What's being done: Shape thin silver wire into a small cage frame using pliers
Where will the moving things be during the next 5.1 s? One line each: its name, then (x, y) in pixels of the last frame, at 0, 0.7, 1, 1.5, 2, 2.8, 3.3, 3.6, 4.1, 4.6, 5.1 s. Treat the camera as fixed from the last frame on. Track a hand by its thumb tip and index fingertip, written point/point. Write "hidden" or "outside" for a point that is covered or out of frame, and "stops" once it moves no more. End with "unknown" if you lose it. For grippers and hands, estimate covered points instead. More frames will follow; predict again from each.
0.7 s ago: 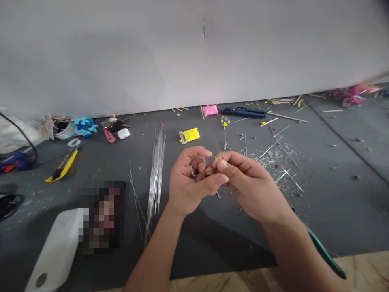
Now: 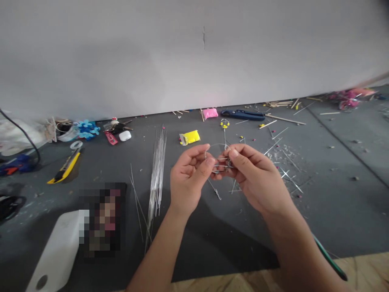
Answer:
small silver wire cage frame: (218, 160) (220, 159) (221, 160) (224, 161) (220, 158) (220, 159) (218, 166) (220, 171) (220, 165) (219, 163) (217, 164)
left hand: (213, 162)/(209, 148) (207, 160)/(208, 152) (211, 159)/(214, 155) (213, 160)/(218, 161) (210, 158)/(215, 156) (210, 159)/(216, 158) (212, 163)/(213, 159) (212, 167)/(214, 169) (209, 157)/(211, 159) (210, 155)/(213, 161) (219, 166)/(217, 151)
right hand: (231, 150)/(226, 157) (234, 151)/(229, 155) (234, 152)/(229, 155) (235, 152)/(230, 155) (231, 152)/(226, 153) (230, 153)/(228, 154) (230, 157)/(229, 165) (233, 160)/(229, 167) (231, 156)/(229, 164) (228, 154)/(224, 157) (227, 156)/(224, 166)

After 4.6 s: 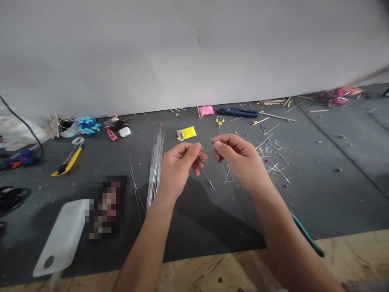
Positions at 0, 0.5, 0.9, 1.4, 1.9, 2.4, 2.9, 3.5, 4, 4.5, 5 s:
left hand: (200, 144)/(203, 150) (208, 154)/(207, 142) (207, 153)/(206, 141) (207, 153)/(206, 142) (210, 151)/(206, 143) (205, 153)/(208, 150) (202, 156)/(203, 152) (201, 156)/(201, 154) (202, 154)/(202, 153) (205, 150)/(204, 146) (201, 147)/(199, 144)
right hand: (216, 143)/(212, 147) (214, 145)/(212, 155) (215, 146)/(211, 150) (214, 145)/(212, 152) (215, 145)/(216, 144) (209, 152)/(208, 150) (206, 152)/(205, 153) (205, 154)/(204, 154) (205, 153)/(204, 154) (211, 146)/(210, 142) (205, 151)/(206, 150)

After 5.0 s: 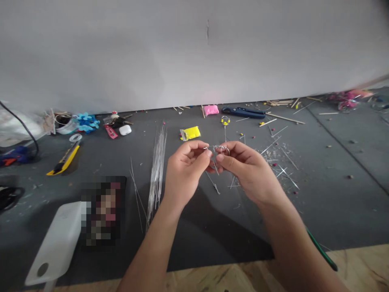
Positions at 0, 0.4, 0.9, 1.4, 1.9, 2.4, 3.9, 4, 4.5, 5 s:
small silver wire cage frame: (216, 152) (216, 154) (217, 153) (220, 151) (220, 142) (222, 143) (219, 161) (219, 163) (214, 166) (207, 149)
left hand: (213, 151)/(210, 148) (218, 157)/(217, 153) (217, 156)/(213, 150) (213, 151)/(209, 146) (213, 147)/(209, 149) (222, 157)/(207, 137) (227, 168)/(229, 156) (229, 170)/(227, 158) (229, 172)/(226, 169) (211, 146)/(206, 151)
right hand: (217, 156)/(217, 154) (219, 153)/(218, 156) (221, 153)/(219, 152) (216, 159)/(216, 158) (223, 151)/(224, 146) (231, 145)/(232, 148) (227, 160)/(227, 163) (225, 160)/(227, 164) (223, 162)/(226, 160) (212, 160)/(216, 152)

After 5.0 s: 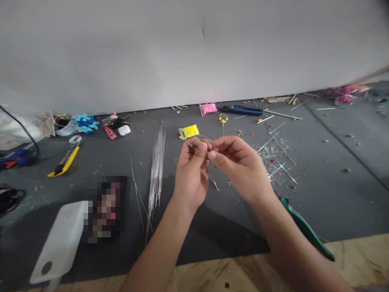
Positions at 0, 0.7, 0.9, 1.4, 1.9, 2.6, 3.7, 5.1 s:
small silver wire cage frame: (204, 145) (216, 148) (217, 148) (218, 145) (217, 146) (217, 150) stops
left hand: (207, 142)/(202, 148) (205, 144)/(207, 142) stops
right hand: (209, 156)/(212, 148) (225, 142)/(224, 138) (227, 141)/(224, 139) (231, 139)/(226, 138) (229, 139)/(224, 141) (226, 140)/(223, 147) (227, 143)/(226, 149) (227, 141)/(227, 148)

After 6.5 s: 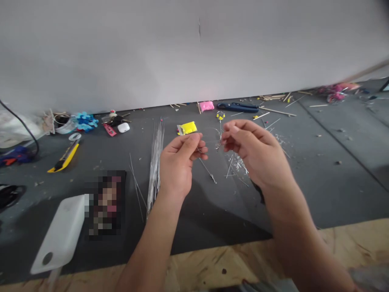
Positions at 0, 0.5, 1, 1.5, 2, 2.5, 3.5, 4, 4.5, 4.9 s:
small silver wire cage frame: (210, 140) (202, 210) outside outside (239, 262) (228, 258) (220, 261) (217, 250) (220, 248) (220, 241)
green-handled pliers: (259, 193) (259, 193) (293, 227) outside outside outside outside (266, 275) (270, 259) (267, 251)
left hand: (201, 136)/(202, 137) (186, 207)/(190, 206) outside (230, 271)/(232, 281) (234, 243)/(232, 261) (225, 238)/(223, 253) (217, 242)/(215, 258) (214, 233)/(214, 245) (216, 232)/(216, 241) (217, 228)/(217, 237)
right hand: (232, 129)/(226, 131) (283, 184)/(281, 178) (282, 214)/(283, 207) outside/(292, 271) outside/(274, 273) outside/(263, 268) outside (289, 287)/(264, 266) (279, 263)/(266, 252) (283, 263)/(265, 245)

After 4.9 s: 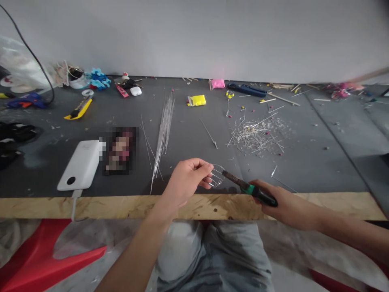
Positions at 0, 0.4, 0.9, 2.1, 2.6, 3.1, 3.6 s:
small silver wire cage frame: (215, 176) (215, 176) (212, 166) (228, 178) (231, 178) (232, 182) (249, 193)
green-handled pliers: (250, 189) (253, 190) hidden (265, 165) stops
left hand: (214, 167)/(213, 174) (213, 166)/(213, 172) (207, 157)/(207, 162) (223, 171)/(225, 174) (224, 172)/(224, 175) (225, 174)/(223, 176) (245, 186)/(244, 189)
right hand: (260, 204)/(248, 194) (267, 209)/(258, 204) unknown

